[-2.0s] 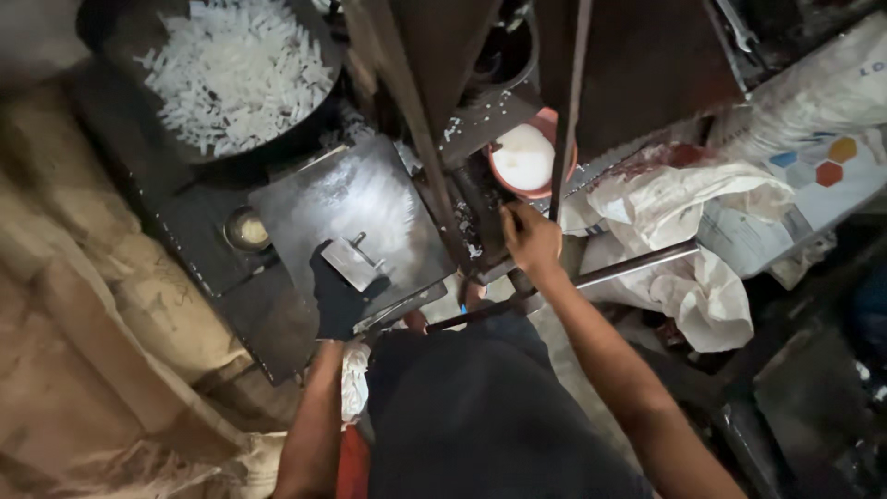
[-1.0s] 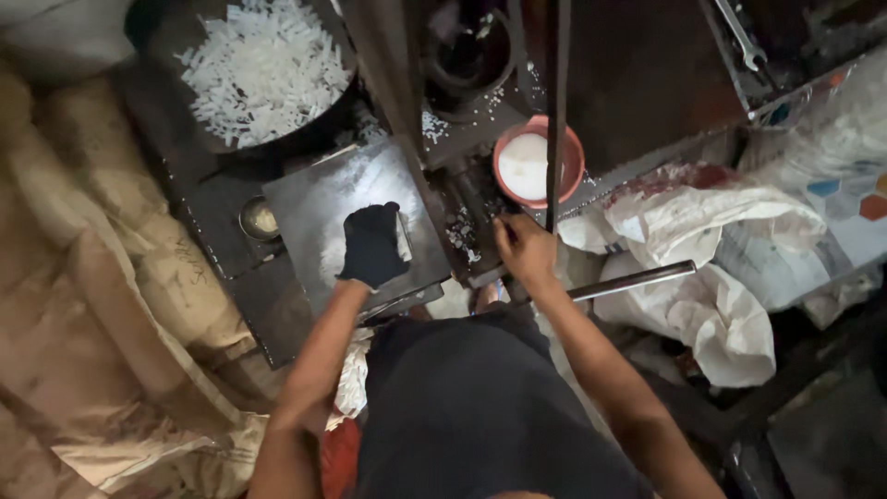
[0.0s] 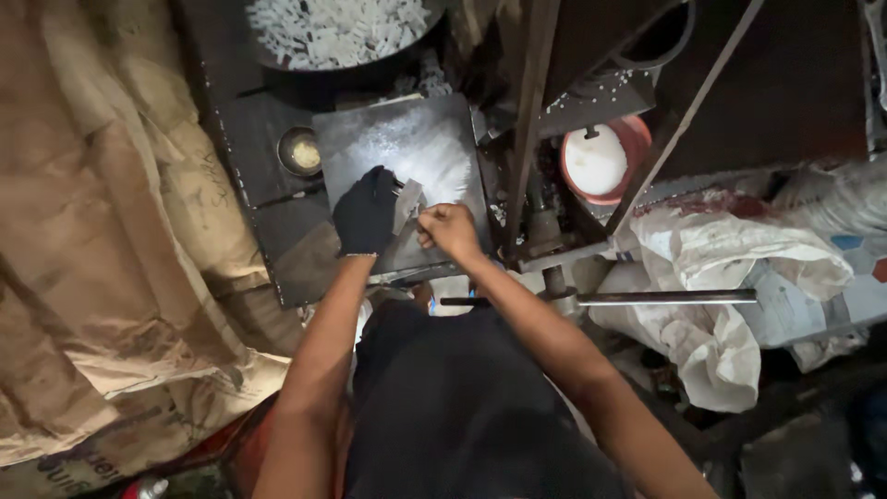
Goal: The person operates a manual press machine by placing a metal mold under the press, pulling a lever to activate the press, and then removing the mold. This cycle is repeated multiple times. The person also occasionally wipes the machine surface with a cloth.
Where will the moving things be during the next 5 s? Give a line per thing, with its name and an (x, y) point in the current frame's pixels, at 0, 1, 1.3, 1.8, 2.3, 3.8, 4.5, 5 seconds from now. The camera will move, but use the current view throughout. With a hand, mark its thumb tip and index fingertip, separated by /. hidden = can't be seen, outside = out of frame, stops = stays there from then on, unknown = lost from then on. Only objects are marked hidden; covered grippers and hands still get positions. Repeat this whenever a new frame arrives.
steel mold block with pins: (406, 207) (384, 209) (381, 215) (395, 200) (395, 200) (466, 138) (497, 110) (490, 116)
left hand: (386, 173)/(383, 167) (409, 233)/(360, 204) (394, 228)/(367, 219) (480, 178)/(471, 155) (483, 162)/(471, 148) (464, 167)/(448, 127) (498, 130)/(480, 102) (488, 136)/(487, 125)
right hand: (424, 217)/(421, 221) (398, 190)/(367, 178) (390, 203)/(377, 192) (574, 202)/(575, 201) (556, 207)/(557, 205) (566, 200)/(567, 195) (565, 208)/(566, 203) (568, 212)/(571, 207)

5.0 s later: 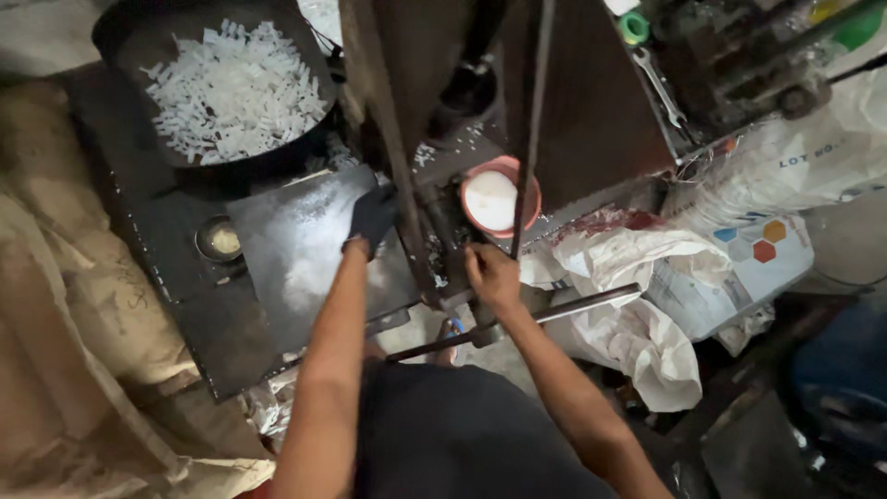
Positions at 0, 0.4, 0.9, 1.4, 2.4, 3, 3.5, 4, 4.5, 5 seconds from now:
green control lever: hidden hidden hidden hidden outside outside (794, 1) outside outside outside
left hand: (396, 203)/(393, 194) (343, 296)/(350, 290) (401, 368)/(405, 352) (382, 390)/(382, 371) (424, 242)/(433, 245) (426, 241)/(435, 244) (426, 243)/(436, 250) (427, 245)/(436, 256) (417, 316)/(407, 309) (401, 371)/(382, 368)
right hand: (471, 255)/(474, 251) (522, 309)/(524, 296) (580, 289)/(550, 286) (624, 253)/(603, 266) outside outside outside outside (862, 51)/(846, 62) unknown

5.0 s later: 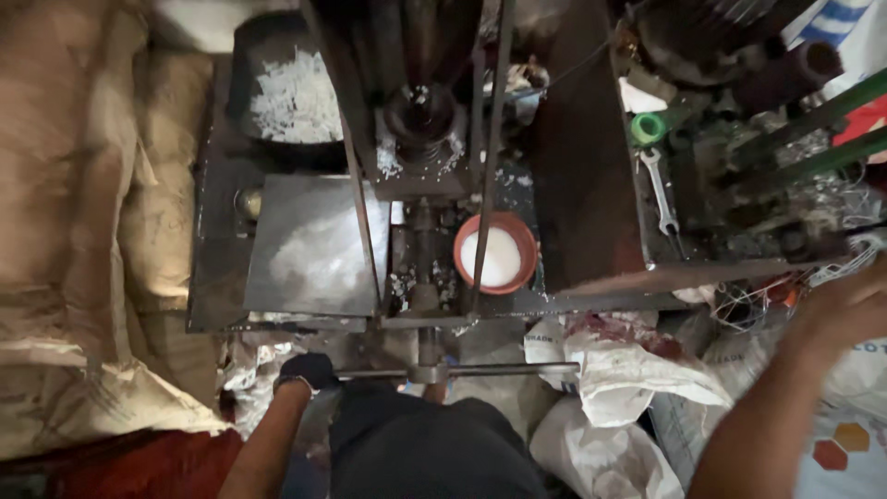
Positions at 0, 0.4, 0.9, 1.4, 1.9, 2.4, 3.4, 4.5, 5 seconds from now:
steel mold block with pins: (398, 213) (398, 213) (398, 213) (398, 213) (398, 213) (372, 221) (314, 237) (291, 239) (291, 239)
flat steel mold insert plate: hidden hidden hidden hidden hidden hidden hidden (305, 259) (316, 281)
left hand: (337, 383)/(324, 372) (327, 372)/(323, 370) (344, 379)/(339, 374) (344, 353)/(358, 346) (328, 295)/(334, 284) (392, 225)/(391, 205) (313, 259)/(293, 225) (275, 265)/(274, 254) (276, 320)/(277, 290)

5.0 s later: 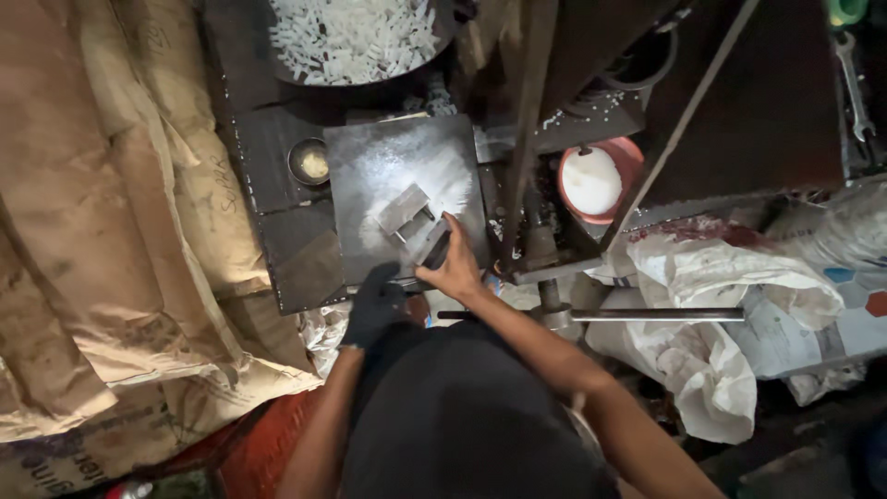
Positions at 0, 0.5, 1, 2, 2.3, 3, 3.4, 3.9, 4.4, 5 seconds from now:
steel mold block with pins: (405, 213) (405, 213) (405, 213) (408, 217) (406, 215) (409, 216) (406, 214) (412, 220) (415, 221) (438, 225)
flat steel mold insert plate: (434, 245) (470, 192) hidden hidden hidden hidden hidden hidden hidden hidden
left hand: (406, 295)/(395, 263) (472, 206)/(460, 184) (488, 154)/(477, 149) (422, 252)/(392, 191) (419, 253)/(392, 192) (421, 253)/(392, 192) (419, 254)/(391, 191) (425, 261)/(391, 190) (429, 258)/(393, 189) (425, 203)/(432, 195)
right hand: (417, 265)/(449, 208) (553, 230)/(556, 222) (561, 222)/(565, 215) (530, 152)/(528, 156) (577, 154)/(573, 151) (536, 155)/(541, 156) (591, 156)/(588, 149) (594, 153)/(602, 150) (602, 177)/(627, 164) (585, 218)/(589, 214)

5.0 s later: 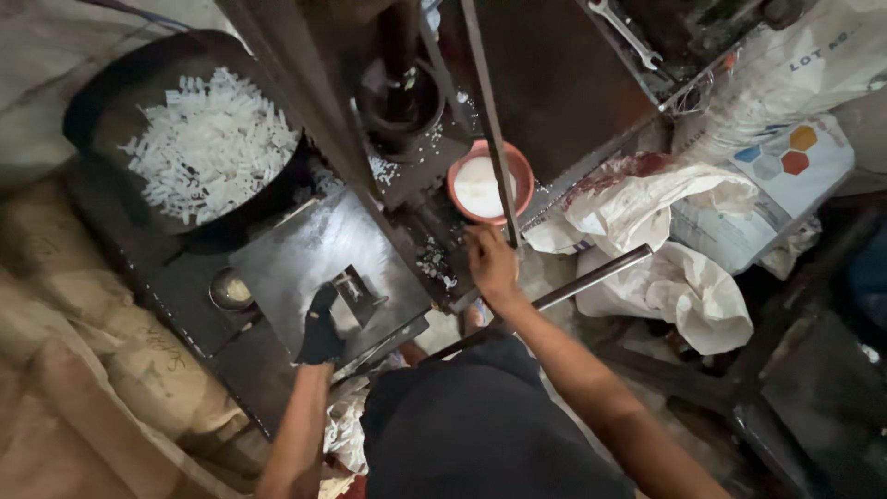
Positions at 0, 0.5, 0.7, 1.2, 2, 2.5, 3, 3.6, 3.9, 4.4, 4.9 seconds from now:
steel mold block with pins: (351, 299) (366, 291) (364, 286) (329, 306) (332, 301) (327, 306) (325, 321) (324, 301) (324, 301) (324, 301) (328, 293)
white molded plastic piece: hidden hidden hidden hidden (358, 304) (280, 205) hidden hidden hidden hidden hidden
left hand: (332, 285)/(338, 272) (376, 305)/(353, 263) (372, 303)/(353, 261) (309, 289)/(296, 276) (306, 284)/(309, 285) (344, 339)/(297, 318) (344, 325)/(313, 322) (393, 256)/(373, 243) (382, 212)/(373, 212) (371, 307)/(354, 297) (332, 315)/(308, 297)
right hand: (468, 236)/(470, 232) (458, 239)/(460, 232) (462, 238)/(461, 231) (400, 325)/(399, 325) (370, 308)/(368, 312) (317, 245)/(308, 238) (329, 297)/(315, 291) (458, 242)/(460, 237) (455, 241)/(462, 240) (405, 308)/(401, 290) (347, 296)/(361, 267)

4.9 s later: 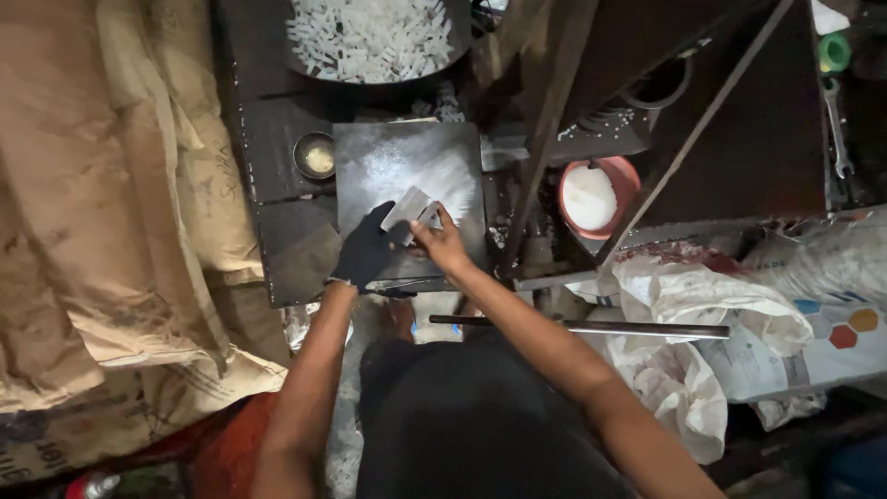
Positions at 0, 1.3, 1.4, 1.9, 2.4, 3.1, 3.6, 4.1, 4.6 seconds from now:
steel mold block with pins: (407, 212) (487, 146) (490, 144) (490, 150) stops
long steel crossbar handle: (554, 324) (554, 324) (554, 324) (554, 324) (533, 320) stops
left hand: (402, 234)/(386, 206) (490, 167)/(471, 145) (499, 164)/(478, 139) (508, 144)/(505, 143) (414, 247)/(416, 245) (440, 312)/(424, 309) (460, 326)/(460, 318) (515, 223)/(512, 225) (509, 217)/(513, 224)
right hand: (418, 225)/(437, 207) (561, 236)/(564, 235) (561, 237)/(563, 237) (565, 231)/(569, 231) (568, 298)/(575, 290) (701, 282)/(676, 280) (646, 274)/(639, 287) (866, 244)/(864, 231) outside

